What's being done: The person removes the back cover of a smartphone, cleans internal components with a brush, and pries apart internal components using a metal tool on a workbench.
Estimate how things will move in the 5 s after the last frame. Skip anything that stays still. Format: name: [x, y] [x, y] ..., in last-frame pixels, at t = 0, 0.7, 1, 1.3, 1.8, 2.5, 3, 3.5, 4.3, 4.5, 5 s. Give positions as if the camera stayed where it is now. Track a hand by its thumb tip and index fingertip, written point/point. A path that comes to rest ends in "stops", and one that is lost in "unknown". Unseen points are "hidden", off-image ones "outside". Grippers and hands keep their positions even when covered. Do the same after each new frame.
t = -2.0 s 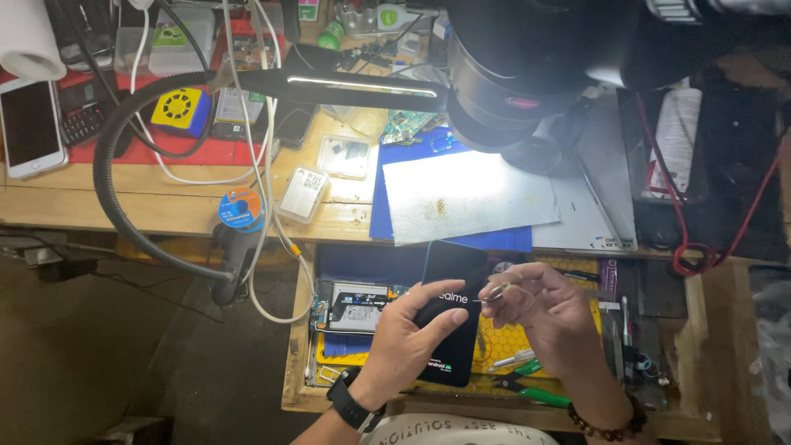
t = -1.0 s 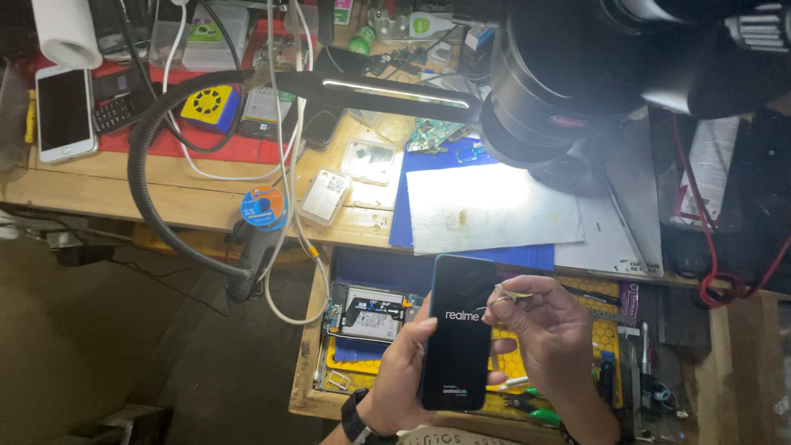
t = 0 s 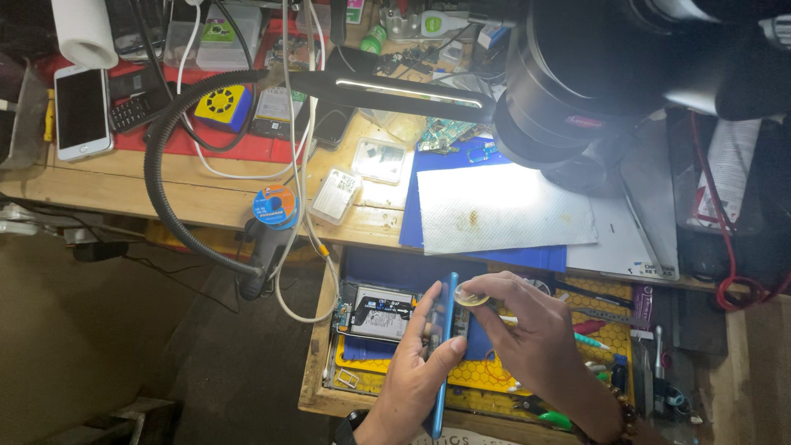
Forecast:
realme smartphone: [442, 352] [439, 355] [406, 338] [405, 319] [469, 319] [490, 308] [491, 309] [490, 308] [532, 329] [579, 342] [670, 376]
blue phone back cover: [447, 352] [445, 356] [392, 338] hidden hidden hidden hidden hidden hidden hidden hidden
SIM ejector pin with round metal head: [471, 297] [458, 308] [501, 339] [513, 359] hidden hidden hidden hidden hidden hidden [526, 383]
left hand: [460, 339]/[439, 290] [463, 349]/[433, 290] [395, 324]/[408, 279] [373, 298]/[403, 278] [428, 298]/[438, 280] [442, 279]/[449, 278] [438, 275]/[444, 273] [425, 275]/[437, 282] [400, 292]/[401, 286] [471, 313]/[473, 301] [622, 242]/[622, 235]
right hand: [468, 309]/[470, 284] [464, 313]/[461, 298] [506, 344]/[505, 332] [514, 362]/[506, 337] [450, 382]/[505, 283] [461, 359]/[531, 275] [466, 363]/[533, 277] [461, 358]/[530, 277] [503, 382]/[567, 304] [538, 389]/[616, 321] [617, 396]/[706, 352]

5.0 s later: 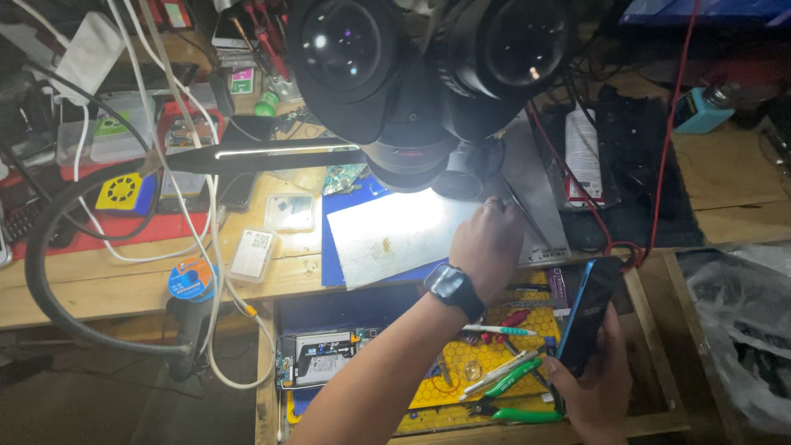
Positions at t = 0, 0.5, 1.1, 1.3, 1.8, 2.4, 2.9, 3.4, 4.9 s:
realme smartphone: [582, 329] [578, 332] [490, 292] [457, 284] [414, 324] [415, 338] [415, 340] [417, 347] [431, 363]
left hand: [511, 226]/[511, 219] [520, 227]/[528, 209] [392, 264]/[378, 218] [384, 260]/[374, 213] [373, 307]/[383, 285] [369, 315]/[385, 299] [373, 321]/[381, 295] [377, 328]/[382, 292] [380, 372]/[387, 346]
right hand: [547, 360]/[603, 300] [543, 364]/[600, 307] [468, 340]/[521, 263] [440, 334]/[491, 251] [411, 378]/[431, 291] [412, 395]/[429, 303] [414, 402]/[429, 302] [417, 408]/[431, 309] [437, 410]/[446, 319]

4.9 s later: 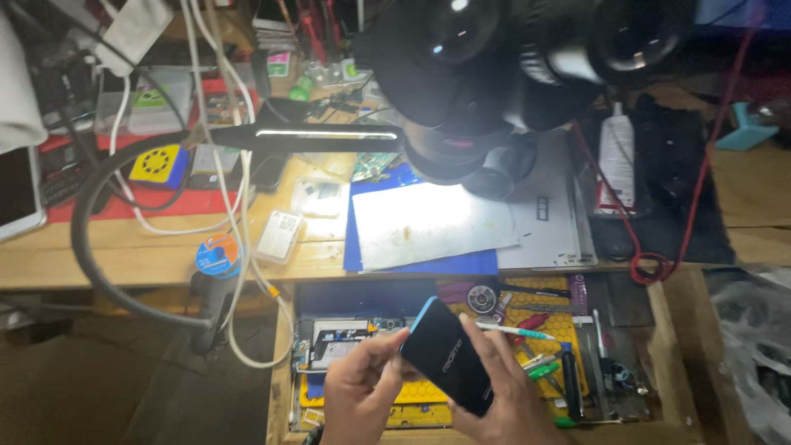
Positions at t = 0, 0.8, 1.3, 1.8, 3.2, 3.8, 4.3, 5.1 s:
realme smartphone: [450, 356] [451, 391] [456, 386] [459, 424] [503, 323] [464, 314] [461, 317] [473, 323]
blue phone back cover: hidden hidden hidden hidden [502, 321] [464, 313] [460, 316] [472, 322]
left hand: [398, 361]/[407, 336] [400, 390]/[410, 335] [411, 358]/[420, 354] [422, 425]/[437, 406] [456, 386]/[475, 353] [430, 368]/[443, 335] [430, 369]/[439, 335] [444, 371]/[451, 336]
right hand: [452, 403]/[467, 314] [472, 423]/[458, 346] [480, 416]/[458, 347] [472, 443]/[451, 388] [538, 293]/[508, 283] [467, 325]/[489, 284] [463, 322]/[488, 285] [475, 332]/[502, 295]

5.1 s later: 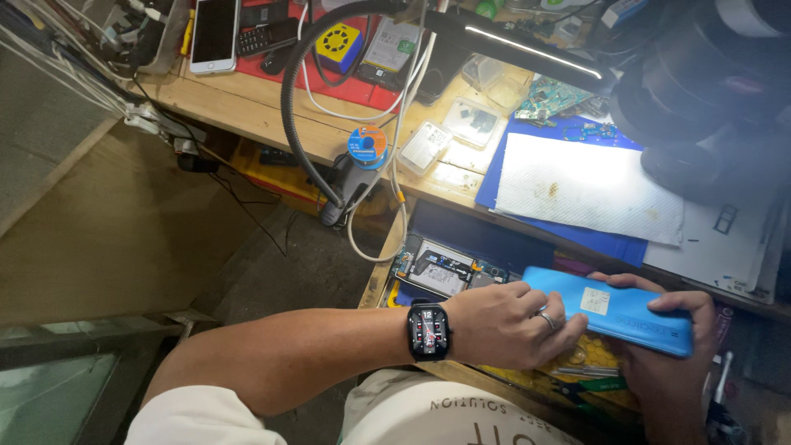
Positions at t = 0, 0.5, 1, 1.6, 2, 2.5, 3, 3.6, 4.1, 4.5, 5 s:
realme smartphone: [606, 311] [633, 309] [558, 328] [535, 338] [549, 340] [556, 352] [558, 350] [541, 372] [531, 334] [543, 332] [548, 330]
blue phone back cover: [606, 310] [633, 309] hidden hidden hidden hidden hidden hidden hidden hidden [519, 322]
left hand: [556, 343]/[579, 314] [583, 348]/[623, 303] [530, 335]/[529, 260] [505, 288]/[512, 278] [498, 306]/[512, 278] [493, 325]/[521, 280] [489, 310]/[509, 299] [488, 362]/[524, 338] [471, 355]/[496, 321] [505, 388]/[510, 322] [514, 380]/[517, 312]
right hand: [599, 321]/[652, 298] [604, 336]/[675, 268] [523, 369]/[586, 283] [506, 380]/[571, 291] [543, 396]/[566, 290] [569, 403]/[579, 322] [581, 397]/[577, 313] [588, 389]/[547, 334] [571, 356]/[594, 295] [519, 361]/[582, 303] [530, 355]/[573, 302]

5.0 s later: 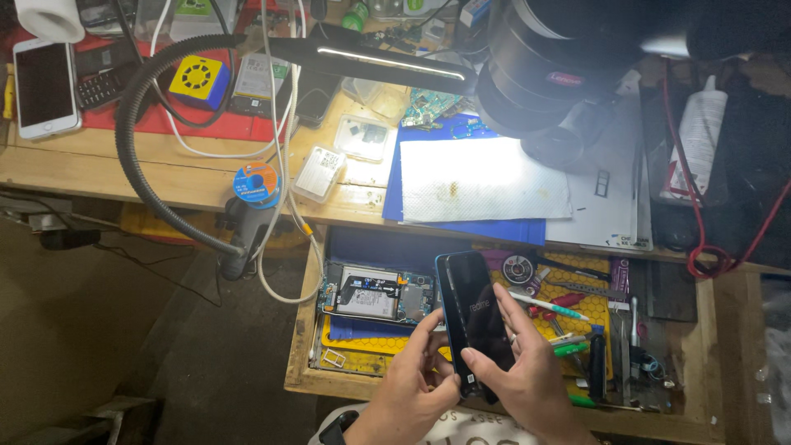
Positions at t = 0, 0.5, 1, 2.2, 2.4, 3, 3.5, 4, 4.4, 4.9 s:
realme smartphone: [477, 321] [513, 318] [516, 314] [577, 328] [586, 325] [636, 333] [629, 337] [625, 344] [589, 359] [453, 295]
blue phone back cover: [450, 321] [462, 321] [454, 316] [483, 282] [502, 273] [577, 246] [595, 215] [598, 215] [602, 207] [602, 207]
left hand: [457, 381]/[446, 312] [448, 375]/[437, 309] [437, 362]/[429, 305] [468, 325]/[464, 266] [489, 315]/[487, 255] [562, 273]/[563, 221] [591, 240]/[583, 217] [593, 237]/[582, 218] [573, 242]/[566, 234] [453, 299]/[422, 215]
right hand: [466, 351]/[494, 287] [538, 336]/[503, 302] [545, 335]/[511, 313] [595, 325]/[566, 323] [607, 325]/[574, 320] [656, 335]/[620, 323] [654, 344]/[615, 332] [642, 348]/[604, 337] [616, 362]/[578, 340] [463, 290]/[436, 294]

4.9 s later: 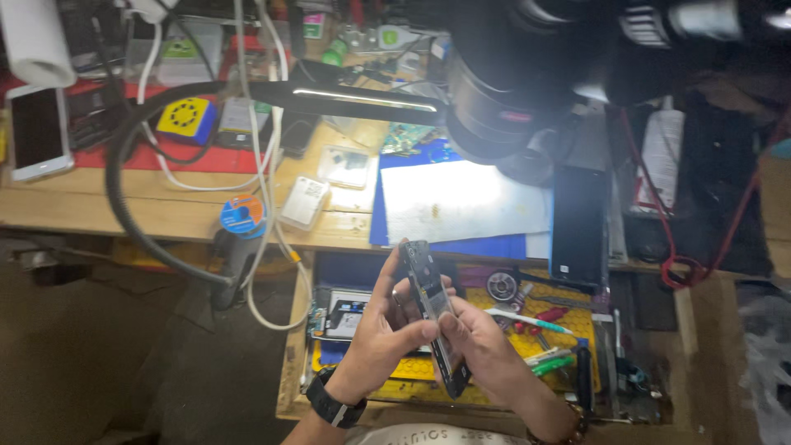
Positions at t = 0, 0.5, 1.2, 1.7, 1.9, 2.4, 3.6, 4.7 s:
realme smartphone: [435, 318] [408, 282] [419, 251] [404, 274] [398, 267] [405, 262] [384, 247] [395, 240]
black gooseneck LED lamp: [357, 103] [357, 103] [357, 103] [357, 103] [357, 103] [357, 103] [385, 139] [363, 113]
left hand: [432, 324]/[403, 242] [382, 276]/[358, 231] [377, 258]/[378, 239] [368, 284]/[369, 262] [367, 272]/[360, 251] [357, 260]/[356, 241] [343, 250]/[345, 233] [355, 251]/[353, 229]
right hand: [445, 313]/[421, 316] [453, 290]/[411, 293] [461, 263]/[457, 243] [452, 281]/[454, 268] [448, 275]/[451, 259] [459, 266]/[458, 248] [409, 170]/[412, 121] [423, 215]/[422, 186]

